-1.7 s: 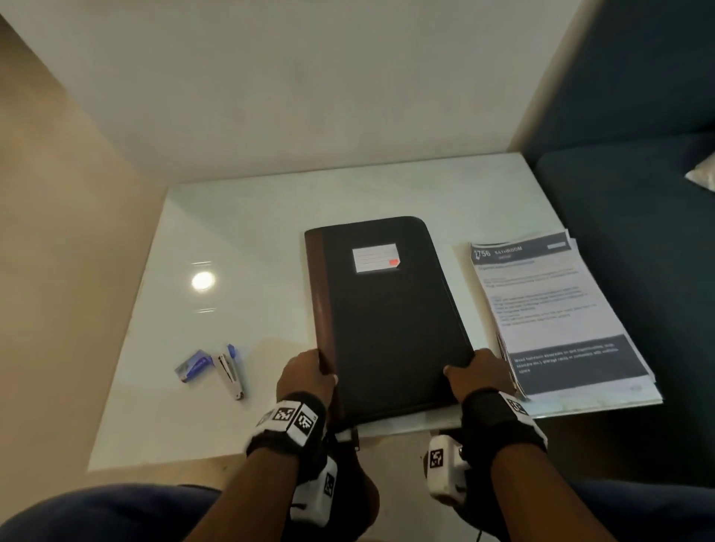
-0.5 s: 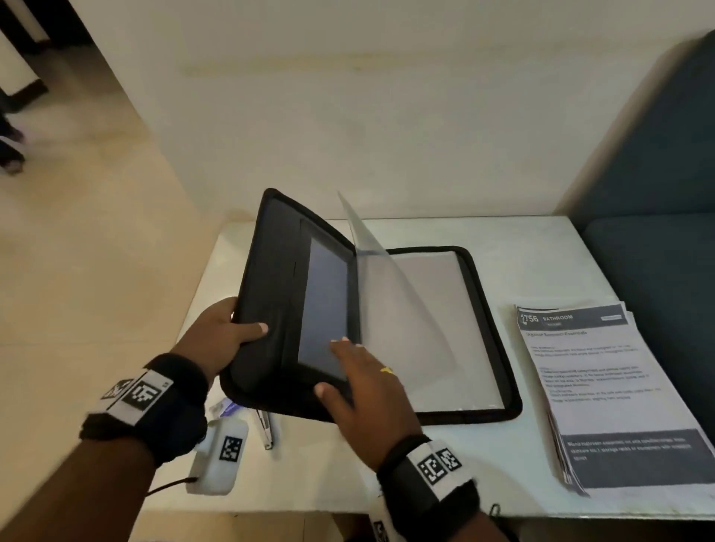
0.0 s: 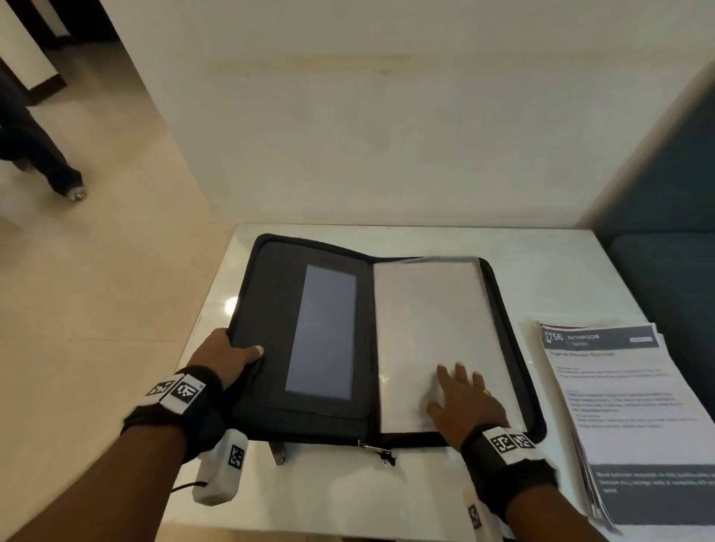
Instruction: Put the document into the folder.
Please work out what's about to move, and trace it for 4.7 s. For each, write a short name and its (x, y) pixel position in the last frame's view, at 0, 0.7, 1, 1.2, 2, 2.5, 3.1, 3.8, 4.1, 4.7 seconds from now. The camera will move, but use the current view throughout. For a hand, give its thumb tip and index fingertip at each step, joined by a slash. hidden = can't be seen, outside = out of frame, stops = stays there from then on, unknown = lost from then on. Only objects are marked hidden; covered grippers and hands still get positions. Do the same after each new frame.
"756 Bathroom" document: (628, 416) (628, 416) (628, 416) (628, 416) (662, 424) (676, 413) (585, 301) (438, 240) (443, 228) (549, 211)
left hand: (265, 348)/(244, 345) (397, 322)/(373, 306) (521, 345)/(502, 327) (543, 348)/(523, 332) (602, 363)/(595, 349) (604, 342)/(609, 336) (484, 308)/(487, 309) (399, 274)/(403, 258) (396, 251)/(396, 244) (395, 298)/(388, 264)
right hand: (430, 400)/(439, 366) (559, 369)/(556, 370) (618, 433)/(602, 379) (622, 451)/(595, 391) (621, 458)/(595, 399) outside (664, 225)/(675, 224) (493, 253)/(485, 250) (486, 239)/(481, 234) (560, 256)/(560, 243)

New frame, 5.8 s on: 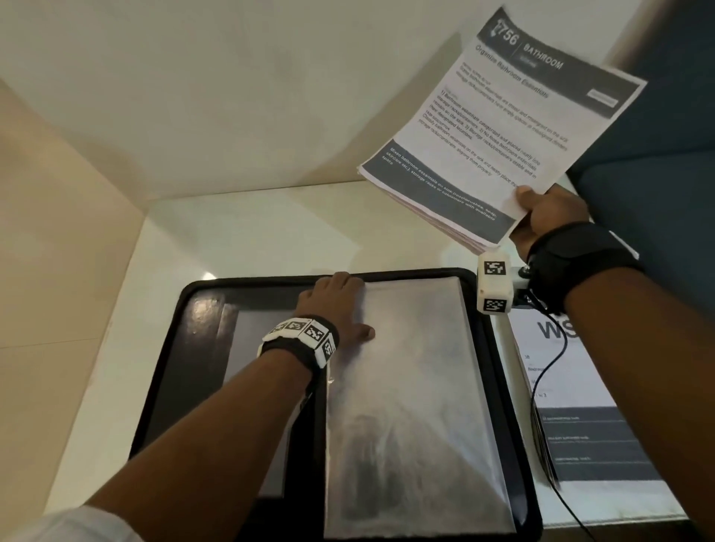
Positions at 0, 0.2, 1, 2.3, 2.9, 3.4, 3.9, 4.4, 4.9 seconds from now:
"756 Bathroom" document: (499, 134) (489, 152) (449, 139) (425, 172) (410, 198) (404, 195) (392, 228) (394, 244) (395, 269)
left hand: (370, 326)/(362, 282) (335, 300)/(341, 283) (387, 303)/(378, 299) (407, 290)/(417, 277) (364, 292)/(374, 296) (333, 280)/(340, 281) (345, 295)/(346, 293) (412, 292)/(411, 292) (430, 292)/(428, 296)
right hand: (516, 193)/(517, 175) (505, 205)/(505, 184) (476, 192)/(473, 176) (457, 214)/(458, 204) (454, 219)/(451, 210) (456, 213)/(453, 205) (438, 229)/(440, 228) (433, 254)/(439, 246) (438, 255)/(439, 265)

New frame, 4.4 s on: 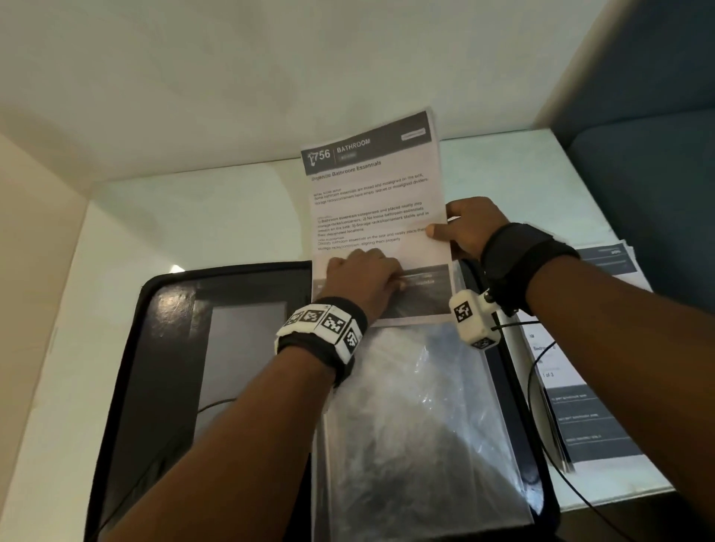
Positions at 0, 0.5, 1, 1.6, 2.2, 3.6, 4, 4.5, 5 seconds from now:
"756 Bathroom" document: (380, 221) (382, 249) (384, 252) (390, 275) (388, 294) (408, 389) (408, 391) (410, 396) (409, 404)
left hand: (404, 274)/(402, 273) (424, 272)/(421, 276) (425, 254)/(428, 262) (414, 251)/(418, 255) (403, 264)/(401, 271) (402, 257)/(398, 267) (376, 273)/(374, 277) (348, 265)/(353, 278) (417, 316)/(408, 291)
right hand: (424, 230)/(429, 221) (430, 231)/(430, 243) (438, 243)/(434, 236) (439, 234)/(435, 225) (430, 208)/(420, 194) (428, 280)/(419, 272) (432, 273)/(424, 271) (436, 273)/(431, 271) (448, 227)/(443, 231)

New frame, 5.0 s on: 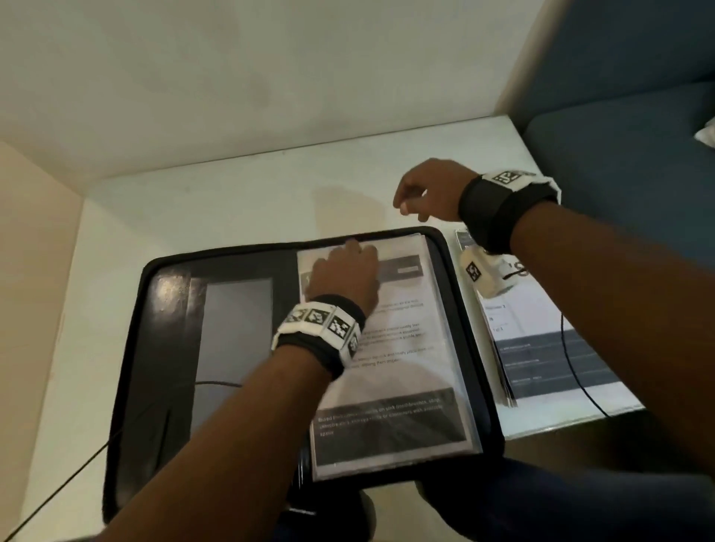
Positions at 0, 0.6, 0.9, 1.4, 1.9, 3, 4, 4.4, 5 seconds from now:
"756 Bathroom" document: (382, 352) (382, 352) (382, 352) (372, 343) (321, 339) (265, 360) (221, 372) (221, 354) (221, 354)
left hand: (381, 282)/(373, 262) (457, 457)/(464, 415) (460, 457)/(452, 415) (430, 412)/(425, 368) (306, 395)/(292, 379) (253, 361)/(259, 329) (191, 362)/(166, 313) (300, 352)/(298, 311) (447, 330)/(437, 299)
right hand: (403, 204)/(399, 208) (524, 263)/(520, 289) (508, 235)/(507, 263) (509, 229)/(520, 262) (314, 417)/(329, 335) (247, 391)/(286, 305) (384, 404)/(444, 362) (395, 412)/(441, 360) (515, 325)/(508, 323)

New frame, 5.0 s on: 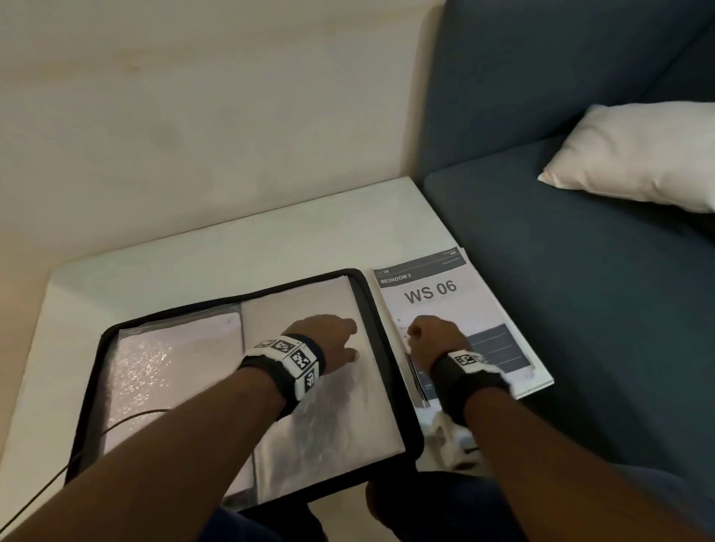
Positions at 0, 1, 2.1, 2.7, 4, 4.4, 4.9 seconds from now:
"WS 06 Bedroom 3" document: (449, 318) (445, 318) (348, 224) (293, 282) (383, 207) (406, 185) (309, 189)
left hand: (360, 347)/(354, 325) (387, 271)/(379, 275) (278, 203)/(288, 195) (276, 333)/(274, 320) (251, 324)/(256, 302) (262, 312)/(265, 305) (311, 315)/(320, 294)
right hand: (414, 335)/(412, 336) (415, 342)/(419, 328) (388, 224)/(388, 209) (325, 299)/(330, 296) (396, 238)/(403, 240) (410, 226)/(417, 227) (330, 234)/(335, 236)

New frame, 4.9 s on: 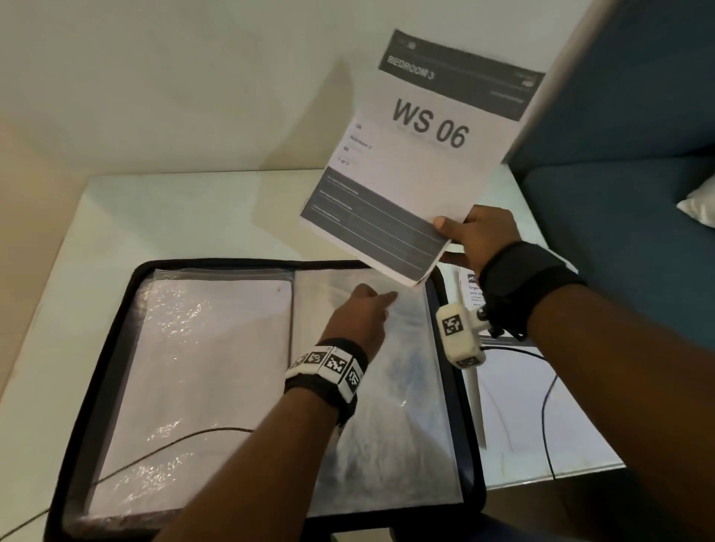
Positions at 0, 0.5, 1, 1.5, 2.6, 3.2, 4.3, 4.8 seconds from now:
"WS 06 Bedroom 3" document: (422, 156) (385, 170) (387, 175) (369, 186) (372, 179) (369, 226) (367, 253) (367, 276)
left hand: (380, 309)/(393, 287) (389, 302)/(387, 296) (387, 289)/(385, 278) (387, 272)/(371, 282) (306, 274)/(313, 277) (349, 276)/(346, 276) (403, 277)/(404, 278) (404, 273)/(407, 273)
right hand: (433, 219)/(439, 224) (393, 226)/(398, 231) (402, 231)/(407, 236) (404, 234)/(408, 231) (411, 219)/(420, 217) (403, 258)/(407, 248) (410, 250)/(413, 246) (411, 229)/(413, 248)

